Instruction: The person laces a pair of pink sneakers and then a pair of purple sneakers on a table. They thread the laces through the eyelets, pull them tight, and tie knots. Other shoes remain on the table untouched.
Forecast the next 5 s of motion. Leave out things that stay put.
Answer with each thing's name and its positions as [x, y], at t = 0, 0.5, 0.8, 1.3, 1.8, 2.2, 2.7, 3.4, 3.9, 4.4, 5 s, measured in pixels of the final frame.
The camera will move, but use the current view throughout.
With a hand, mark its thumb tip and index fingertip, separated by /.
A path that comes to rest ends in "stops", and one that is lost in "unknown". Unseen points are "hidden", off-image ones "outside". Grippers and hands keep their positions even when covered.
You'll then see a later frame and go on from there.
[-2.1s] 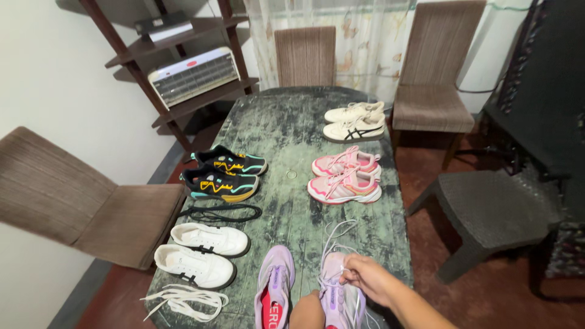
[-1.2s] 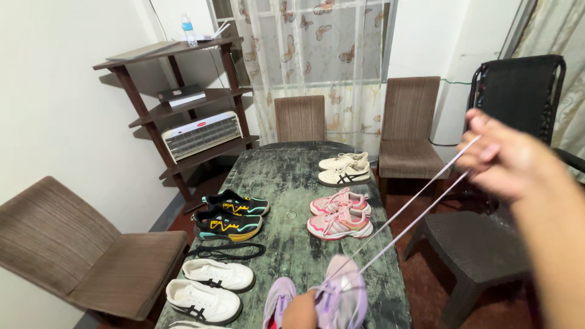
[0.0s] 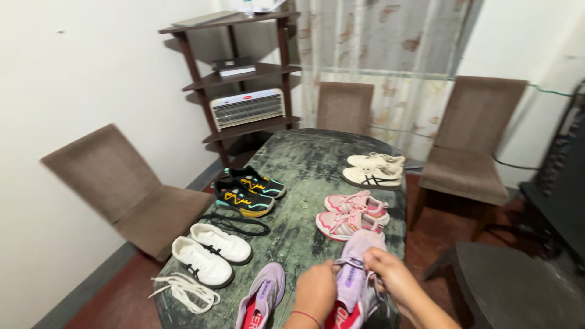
purple sneaker: [355, 279] [335, 282] [340, 275] [330, 271] [320, 263] [325, 261] [325, 268] [290, 294] [312, 285] [318, 286] outside
lavender shoelace: [367, 272] [394, 255] [344, 262] [328, 260] [318, 247] [334, 252] [331, 261] [495, 177] hidden hidden [369, 321]
left hand: [335, 268]/[332, 273] [320, 286]/[316, 291] [326, 278]/[320, 283] [319, 271]/[309, 275] [306, 263]/[299, 268] [311, 262]/[303, 266] [311, 274]/[304, 275] [297, 302]/[295, 299] [296, 300]/[293, 297] [308, 304]/[303, 302] [292, 322]/[291, 313]
right hand: [366, 257]/[367, 267] [429, 222]/[424, 214] [357, 275]/[355, 255] [337, 259]/[339, 254] [353, 247]/[348, 251] [339, 258]/[340, 247] [335, 267]/[339, 260] [511, 157]/[494, 167] [327, 273]/[331, 259] [322, 279]/[321, 277] [345, 244]/[343, 242]

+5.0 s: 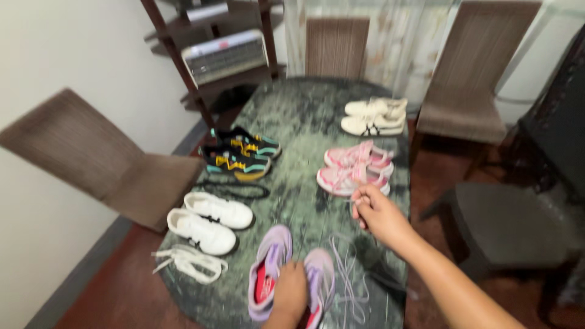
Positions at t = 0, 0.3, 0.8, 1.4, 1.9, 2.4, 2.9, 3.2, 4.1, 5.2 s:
purple sneaker: [317, 285] [314, 290] [338, 308] [341, 295] [335, 278] [344, 282] [359, 233] [366, 240] [362, 275] [349, 297]
lavender shoelace: [388, 279] [383, 284] [358, 295] [364, 298] [371, 312] [398, 300] [426, 287] [432, 284] [427, 276] [387, 313]
left hand: [304, 280]/[301, 271] [330, 295]/[317, 289] [337, 303]/[329, 284] [348, 293]/[339, 272] [335, 275]/[336, 267] [320, 264]/[327, 254] [342, 219]/[347, 215] [350, 227]/[350, 222] [352, 260]/[349, 255] [340, 276]/[348, 282]
right hand: [357, 204]/[354, 202] [354, 233]/[356, 233] [349, 276]/[348, 277] [349, 265]/[350, 262] [343, 261]/[342, 257] [327, 256]/[324, 251] [349, 209]/[347, 202] [354, 217]/[352, 211] [354, 246]/[347, 241] [346, 267]/[346, 265]

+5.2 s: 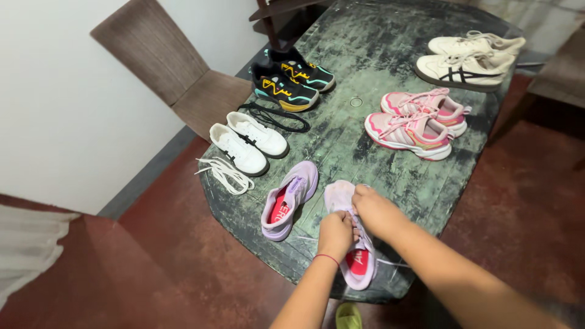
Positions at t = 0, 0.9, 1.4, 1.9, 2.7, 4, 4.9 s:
purple sneaker: [353, 236] [348, 242] [333, 227] [323, 220] [359, 204] [357, 213] [379, 219]
lavender shoelace: [386, 260] [407, 241] [375, 236] [357, 240] [391, 220] [387, 221] [405, 235]
left hand: [351, 216]/[357, 223] [346, 222]/[345, 221] [338, 210]/[338, 207] [331, 205]/[328, 203] [356, 185]/[352, 185] [358, 191]/[355, 190] [378, 185]/[376, 186]
right hand: [358, 209]/[359, 207] [352, 212]/[354, 212] [345, 203]/[343, 199] [335, 199]/[335, 194] [362, 173]/[362, 171] [358, 179]/[356, 175] [385, 186]/[386, 181]

